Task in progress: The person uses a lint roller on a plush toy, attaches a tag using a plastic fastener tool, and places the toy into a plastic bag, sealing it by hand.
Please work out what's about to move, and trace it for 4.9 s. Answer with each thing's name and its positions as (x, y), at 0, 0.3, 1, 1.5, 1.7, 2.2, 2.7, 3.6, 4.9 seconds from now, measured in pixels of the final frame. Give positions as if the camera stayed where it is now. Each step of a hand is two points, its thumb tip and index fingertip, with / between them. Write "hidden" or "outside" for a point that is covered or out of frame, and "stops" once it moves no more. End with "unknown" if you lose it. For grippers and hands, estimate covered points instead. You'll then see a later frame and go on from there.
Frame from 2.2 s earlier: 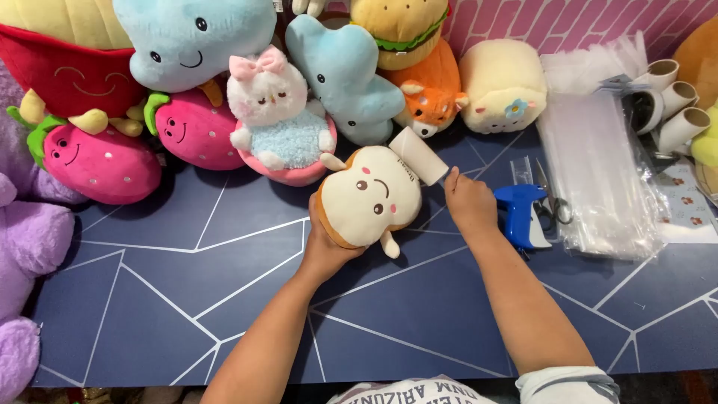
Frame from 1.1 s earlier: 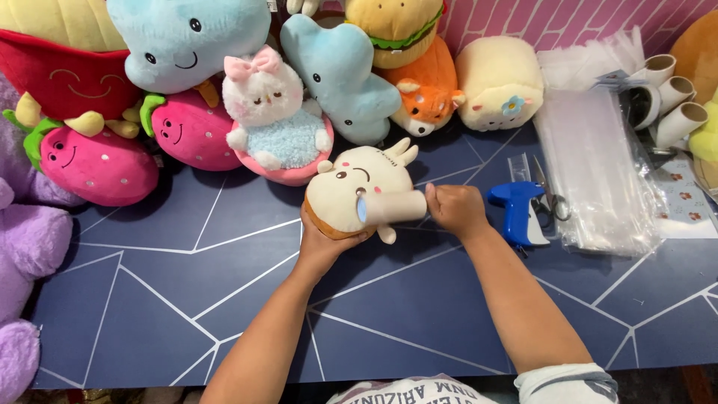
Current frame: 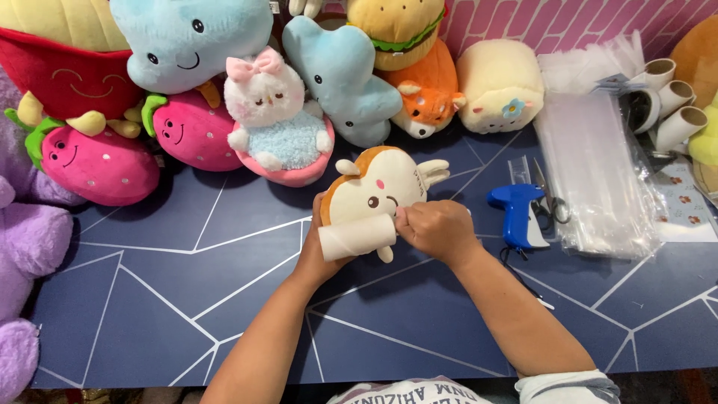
bread slice plush toy: (374, 199) (371, 203) (363, 193) (365, 198) (369, 197) (366, 195) (373, 221) (370, 237) (372, 280)
lint roller with light blue handle: (379, 230) (402, 193) (393, 216) (403, 199) (415, 182) (409, 198) (457, 163) (439, 189) (451, 192)
left hand: (375, 248)/(338, 187) (367, 245)/(331, 182) (365, 239)/(322, 181) (366, 243)/(325, 183) (366, 247)/(327, 185) (363, 241)/(321, 183) (352, 267)/(330, 184) (339, 234)/(322, 188) (354, 311)/(314, 244)
right hand: (400, 209)/(419, 228) (426, 187)/(436, 209) (413, 201)/(426, 221) (427, 186)/(434, 212) (437, 178)/(445, 203) (427, 189)/(436, 214) (470, 169)/(466, 191) (451, 205)/(455, 186) (505, 204)/(521, 193)

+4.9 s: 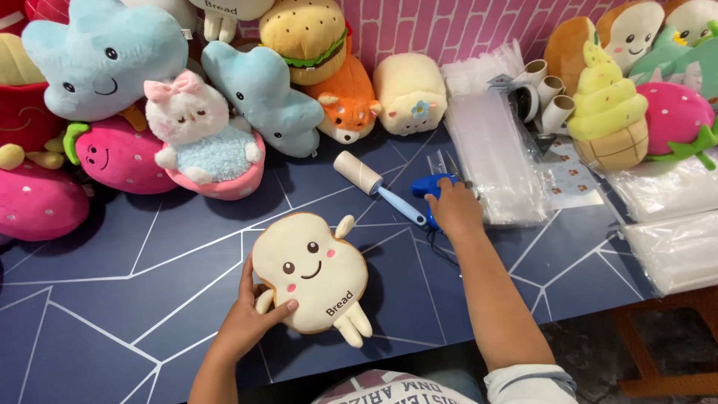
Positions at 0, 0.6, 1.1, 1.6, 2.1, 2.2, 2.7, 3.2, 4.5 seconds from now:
bread slice plush toy: (311, 275) (311, 272) (309, 282) (307, 293) (311, 305) (311, 303) (309, 305) (305, 299) (309, 296)
blue tagging gun: (433, 191) (433, 191) (433, 191) (433, 191) (433, 191) (433, 191) (433, 191) (436, 195) (333, 243)
small paper tag with bear print: hidden hidden hidden (376, 178) (305, 238) (305, 237) (316, 244) (311, 240) (308, 241)
left hand: (294, 305)/(253, 249) (298, 279)/(290, 254) (319, 249)/(298, 229) (315, 245)/(310, 250) (308, 253)/(301, 242) (304, 253)/(301, 243) (307, 245)/(306, 240) (298, 246)/(296, 241) (302, 248)/(294, 238)
right hand: (428, 194)/(442, 183) (509, 71)/(510, 77) (519, 80)/(512, 82) (382, 175)/(377, 156) (312, 239)/(304, 230) (313, 239)/(304, 228) (325, 242)/(302, 226) (426, 203)/(451, 193) (331, 258)/(328, 242)

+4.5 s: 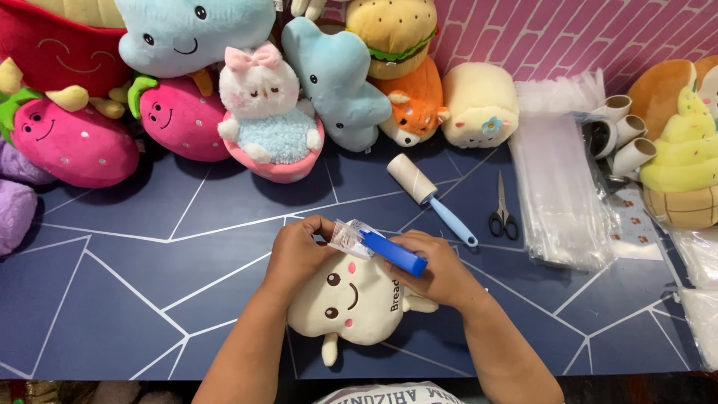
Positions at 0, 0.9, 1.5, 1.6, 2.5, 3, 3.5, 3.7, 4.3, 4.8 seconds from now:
blue tagging gun: (392, 251) (378, 258) (379, 260) (378, 261) (372, 259) (372, 260) (374, 258) (377, 253) (387, 252) (394, 249)
small paper tag with bear print: (357, 241) (358, 244) (365, 229) (370, 229) (385, 230) (385, 228) (387, 229) (374, 229) (351, 247) (362, 254)
left hand: (350, 247)/(342, 235) (351, 243)/(347, 232) (353, 241)/(347, 223) (353, 238)/(348, 222) (350, 244)/(354, 227) (344, 244)/(333, 220) (343, 241)/(334, 220) (346, 238)/(346, 214) (358, 249)/(360, 227) (358, 251)/(364, 230)

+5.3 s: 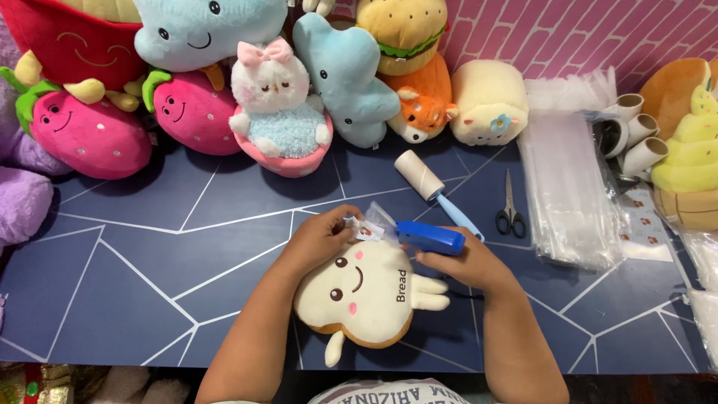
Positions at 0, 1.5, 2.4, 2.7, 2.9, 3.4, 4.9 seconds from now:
bread slice plush toy: (356, 292) (356, 298) (362, 247) (374, 252) (388, 259) stops
blue tagging gun: (430, 238) (486, 205) (498, 216) stops
small paper tag with bear print: (366, 231) (371, 242) (419, 207) (447, 225) stops
clear plastic bag: hidden hidden hidden hidden hidden (574, 141) (309, 286)
left hand: (351, 235)/(360, 220) (359, 241)/(349, 239) (315, 195)/(325, 191) (357, 232)/(348, 196) (368, 233)/(363, 201) (367, 224)/(356, 191) (235, 304)/(236, 289)
right hand: (413, 258)/(413, 253) (483, 218)/(500, 202) (385, 240)/(402, 201) (498, 183)/(501, 184) (566, 205)/(599, 195) (576, 195)/(567, 191) (439, 259)/(423, 264)

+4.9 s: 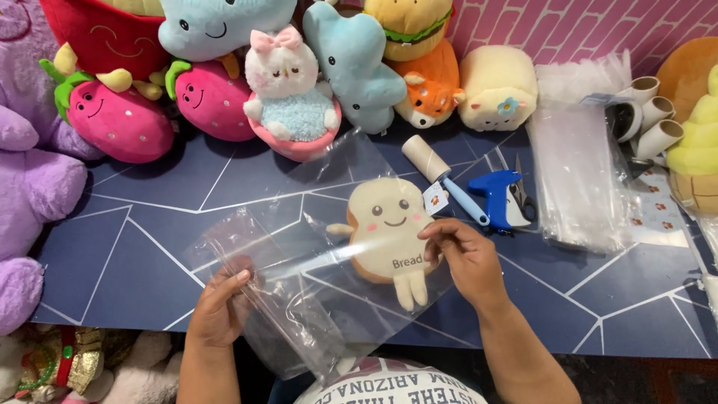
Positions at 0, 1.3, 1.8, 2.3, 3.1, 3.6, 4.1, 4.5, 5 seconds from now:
bread slice plush toy: (393, 230) (398, 237) (414, 248) (420, 266) (367, 281) (367, 279) (367, 280) (356, 276) (348, 278)
small paper tag with bear print: (435, 199) (426, 286) (411, 303) (442, 334) (394, 344) (382, 347) (377, 346) (352, 338) (345, 347)
clear plastic bag: (314, 258) (197, 248) (208, 242) (219, 237) (226, 230) (252, 221) (265, 222) (277, 228) (285, 228)
left hand: (247, 275)/(248, 262) (267, 309)/(304, 303) (290, 298)/(290, 288) (313, 286)/(316, 262) (306, 285)/(295, 234) (295, 290)/(333, 256) (302, 295)/(307, 275) (318, 307)/(319, 303) (310, 289)/(281, 273)
right hand: (438, 231)/(423, 237) (394, 254)/(395, 193) (409, 265)/(419, 190) (450, 287)/(418, 190) (364, 276)/(348, 230) (364, 259)/(375, 208) (367, 259)/(362, 226) (361, 250)/(374, 231) (357, 256)/(374, 235)

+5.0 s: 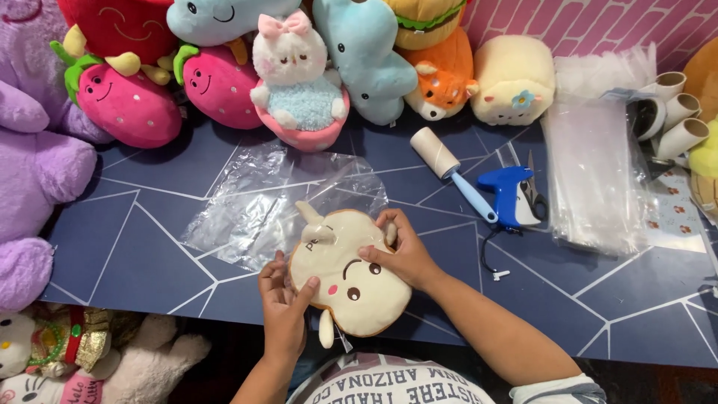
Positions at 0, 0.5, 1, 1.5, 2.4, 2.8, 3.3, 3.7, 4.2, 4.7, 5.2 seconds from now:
bread slice plush toy: (351, 272) (351, 252) (336, 256) (321, 246) (337, 243) (336, 239) (320, 231) (326, 234) (326, 241) (334, 242) (345, 255)
small paper tag with bear print: (344, 341) (330, 312) (311, 321) (302, 313) (331, 318) (334, 314) (344, 300) (344, 308) (349, 314) (358, 309) (362, 319)
clear plastic bag: (289, 219) (300, 215) (290, 210) (280, 204) (279, 204) (279, 201) (256, 204) (259, 207) (260, 211) (258, 207) (271, 207)
left hand: (312, 281)/(284, 264) (302, 278)/(304, 270) (308, 278)/(290, 265) (283, 270)/(282, 265) (294, 232)/(297, 224) (299, 228)/(301, 205) (321, 245)/(325, 227) (318, 238)/(311, 208) (325, 251)/(321, 220) (327, 257)/(322, 224) (336, 274)/(319, 226)
right hand: (361, 250)/(378, 229) (375, 228)/(398, 215) (385, 219)/(382, 217) (377, 259)/(365, 228) (358, 270)/(362, 233) (362, 263)/(365, 257) (343, 265)/(336, 237) (345, 258)/(327, 234) (333, 246)/(312, 229) (326, 241)/(304, 216) (315, 234)/(289, 213)

